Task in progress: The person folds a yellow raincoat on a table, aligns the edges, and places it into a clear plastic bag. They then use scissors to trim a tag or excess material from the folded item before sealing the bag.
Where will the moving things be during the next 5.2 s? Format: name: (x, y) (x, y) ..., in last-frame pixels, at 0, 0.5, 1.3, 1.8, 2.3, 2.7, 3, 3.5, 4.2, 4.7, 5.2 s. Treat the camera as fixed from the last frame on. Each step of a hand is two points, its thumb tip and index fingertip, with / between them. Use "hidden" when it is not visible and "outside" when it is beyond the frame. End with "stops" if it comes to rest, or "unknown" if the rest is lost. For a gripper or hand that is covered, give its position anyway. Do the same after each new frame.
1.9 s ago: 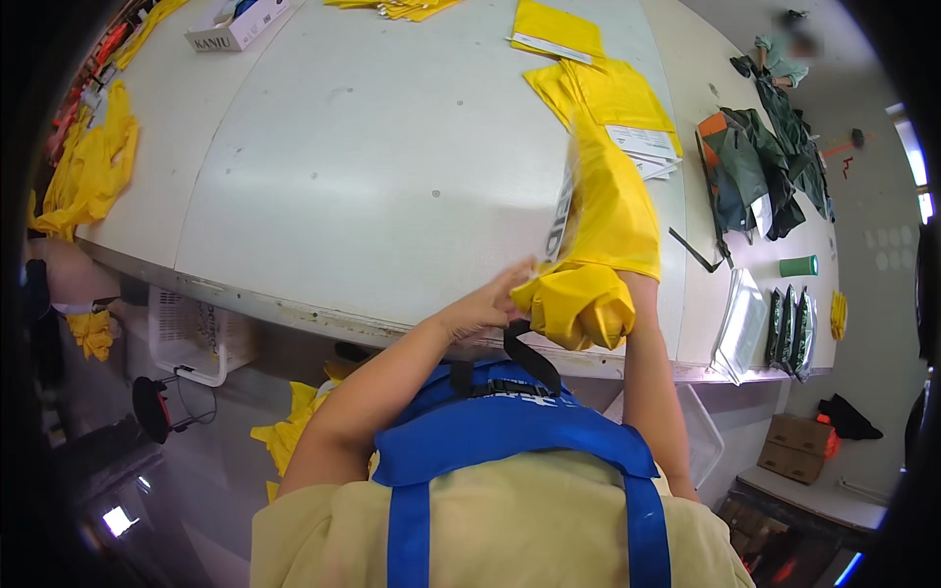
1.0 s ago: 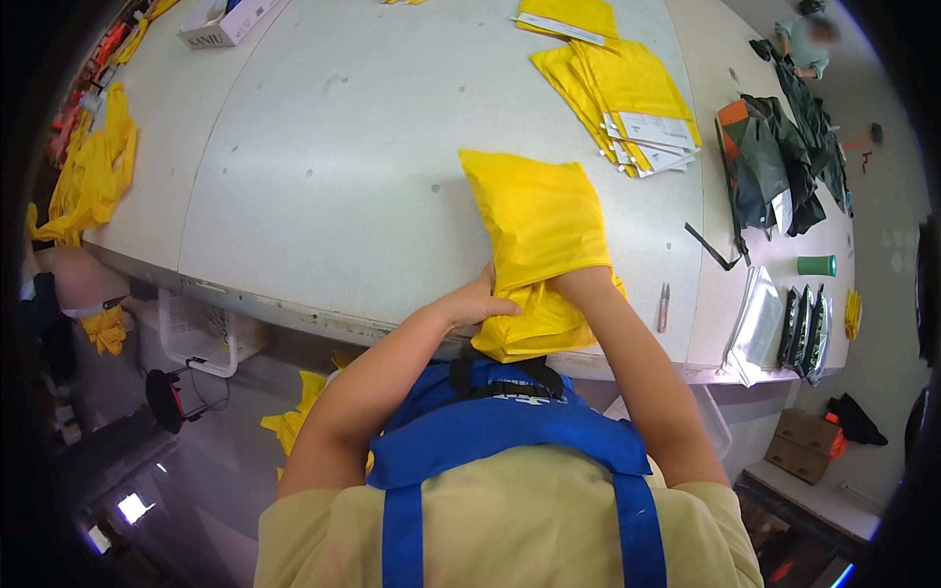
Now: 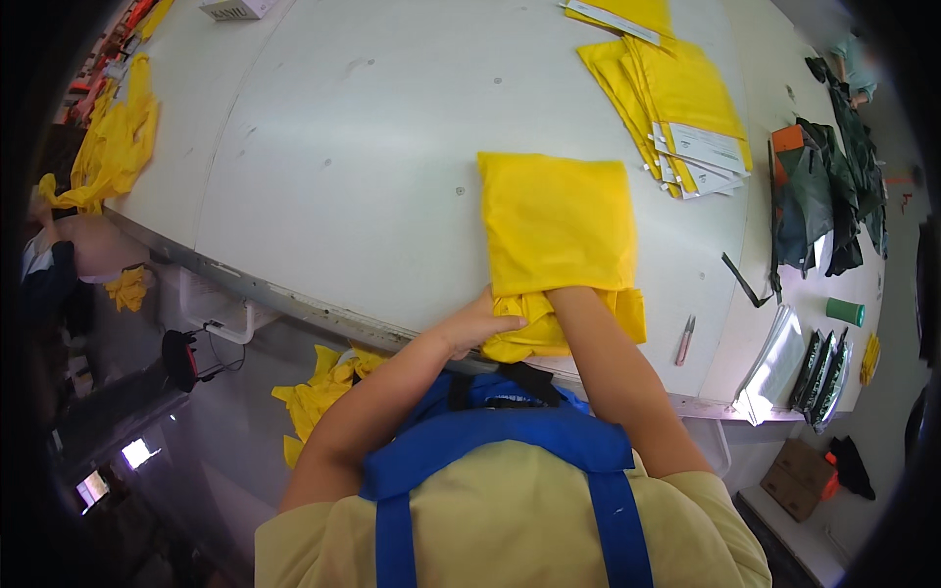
yellow packaging pouch with printed front: hidden hidden (586, 245) (590, 331) (588, 330) (599, 316) (603, 313) (578, 331) (592, 322) (602, 333) (605, 342)
folded yellow raincoat: (541, 323) (550, 326) (561, 339) (562, 249) (562, 237) (550, 245) (548, 247) (563, 218) (555, 265) (572, 284) (574, 295)
left hand: (526, 320)/(524, 281) (518, 327)/(512, 275) (526, 320)/(508, 264) (504, 265)/(492, 242) (494, 303)/(486, 282) (504, 317)/(509, 313) (512, 327)/(514, 318) (519, 281)/(501, 255) (558, 233)/(542, 199) (573, 259)/(564, 233) (563, 276)/(573, 263)

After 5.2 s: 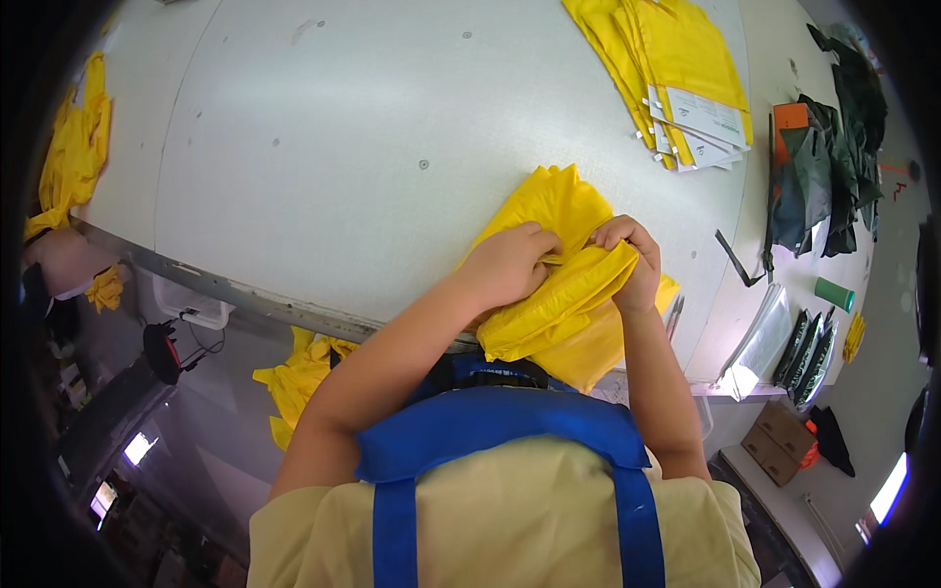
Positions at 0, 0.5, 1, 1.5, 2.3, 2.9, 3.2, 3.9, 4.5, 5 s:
yellow packaging pouch with printed front: (588, 335) (588, 325) (587, 312) (587, 309) (601, 340) (613, 348) (619, 359) (622, 362) (615, 343) (588, 308)
folded yellow raincoat: (556, 282) (550, 281) (523, 254) (533, 263) (562, 292) (569, 299) (570, 318) (571, 320) (561, 323) (521, 297)
left hand: (543, 260)/(554, 245) (567, 226)/(570, 205) (486, 239)/(493, 240) (536, 296)/(545, 276) (558, 306)/(552, 270) (560, 260)/(568, 260) (576, 277)/(594, 288) (554, 283)/(551, 273) (544, 262)/(540, 261) (486, 275)/(492, 270)
right hand: (612, 246)/(608, 246) (612, 229)/(598, 226) (583, 175)/(581, 176) (572, 178)/(575, 173) (593, 272)/(586, 217) (601, 286)/(601, 224) (605, 306)/(600, 243) (611, 276)/(606, 249) (578, 246)/(603, 219) (587, 304)/(618, 271)

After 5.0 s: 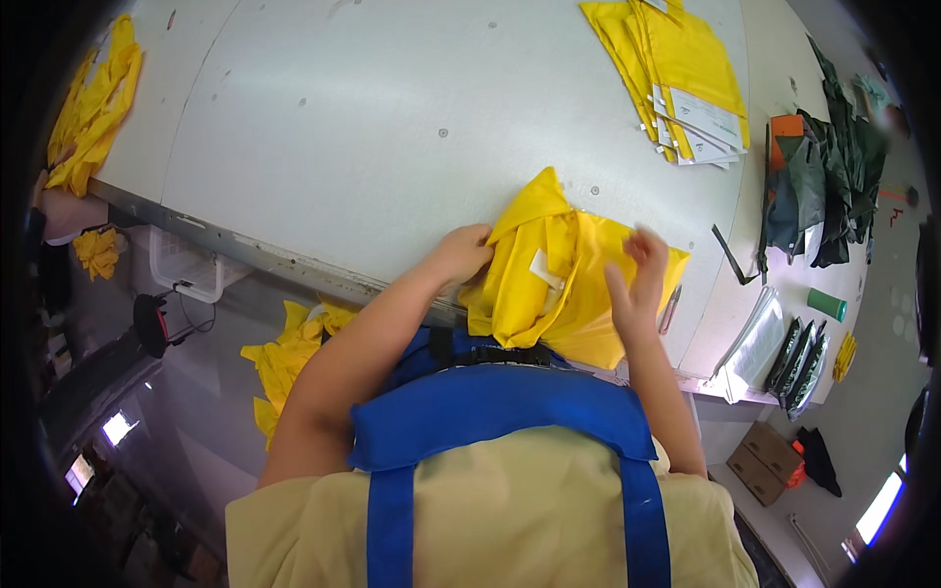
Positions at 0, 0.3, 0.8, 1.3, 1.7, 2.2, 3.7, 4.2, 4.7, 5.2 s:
yellow packaging pouch with printed front: (591, 287) (626, 273) (629, 265) (610, 262) (603, 251) (608, 249) (591, 248) (602, 248) (588, 252) (591, 253)
folded yellow raincoat: (526, 272) (554, 235) (558, 231) (552, 242) (558, 204) (549, 220) hidden hidden hidden hidden
left hand: (494, 248)/(499, 245) (534, 217)/(537, 218) (528, 239)/(524, 238) (522, 254)/(514, 253) (518, 256)/(509, 247) (513, 242)/(508, 223) (528, 234)/(525, 227) (553, 249)/(549, 239) (545, 244)/(545, 234) (546, 235)/(542, 229)
right hand: (593, 274)/(624, 241) (526, 293)/(541, 261) (559, 270)/(554, 253) (545, 281)/(539, 261) (526, 258)/(523, 245) (547, 233)/(560, 210) (519, 226)/(548, 178) (530, 266)/(553, 225) (515, 310)/(514, 295) (523, 285)/(529, 280)

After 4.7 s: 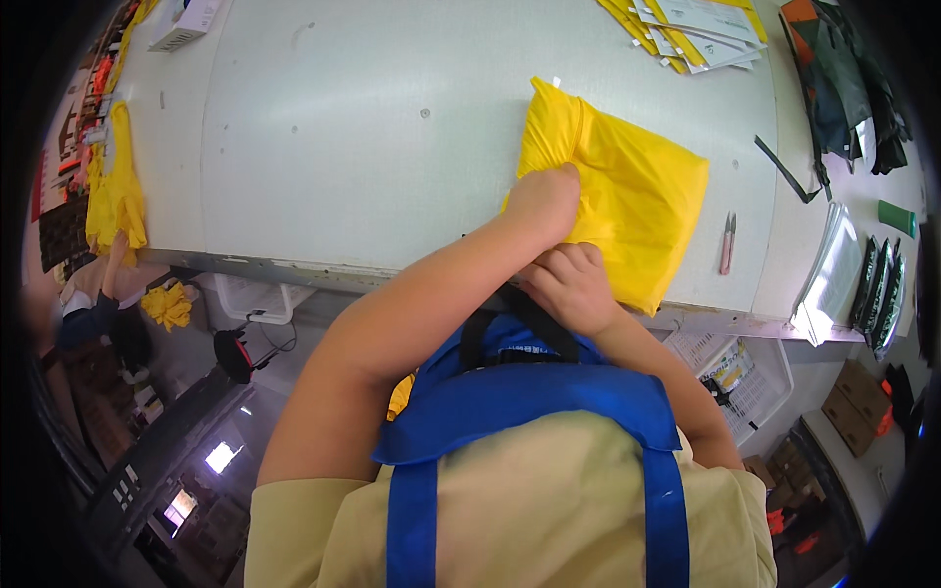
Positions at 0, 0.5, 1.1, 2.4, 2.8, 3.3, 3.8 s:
yellow packaging pouch with printed front: (612, 194) (609, 194) (597, 176) (588, 202) (630, 234) (737, 299) (693, 317)
left hand: (563, 196)/(562, 186) (557, 187)/(553, 180) (529, 233)/(521, 229) (527, 180)/(504, 146) (581, 221)/(575, 175) (621, 424)/(694, 371) (603, 260)/(617, 228)
right hand: (545, 274)/(538, 258) (541, 246)/(543, 239) (530, 224)/(537, 220) (628, 196)/(671, 167) (562, 287)/(633, 227) (677, 381)/(714, 322) (757, 386)/(751, 338)

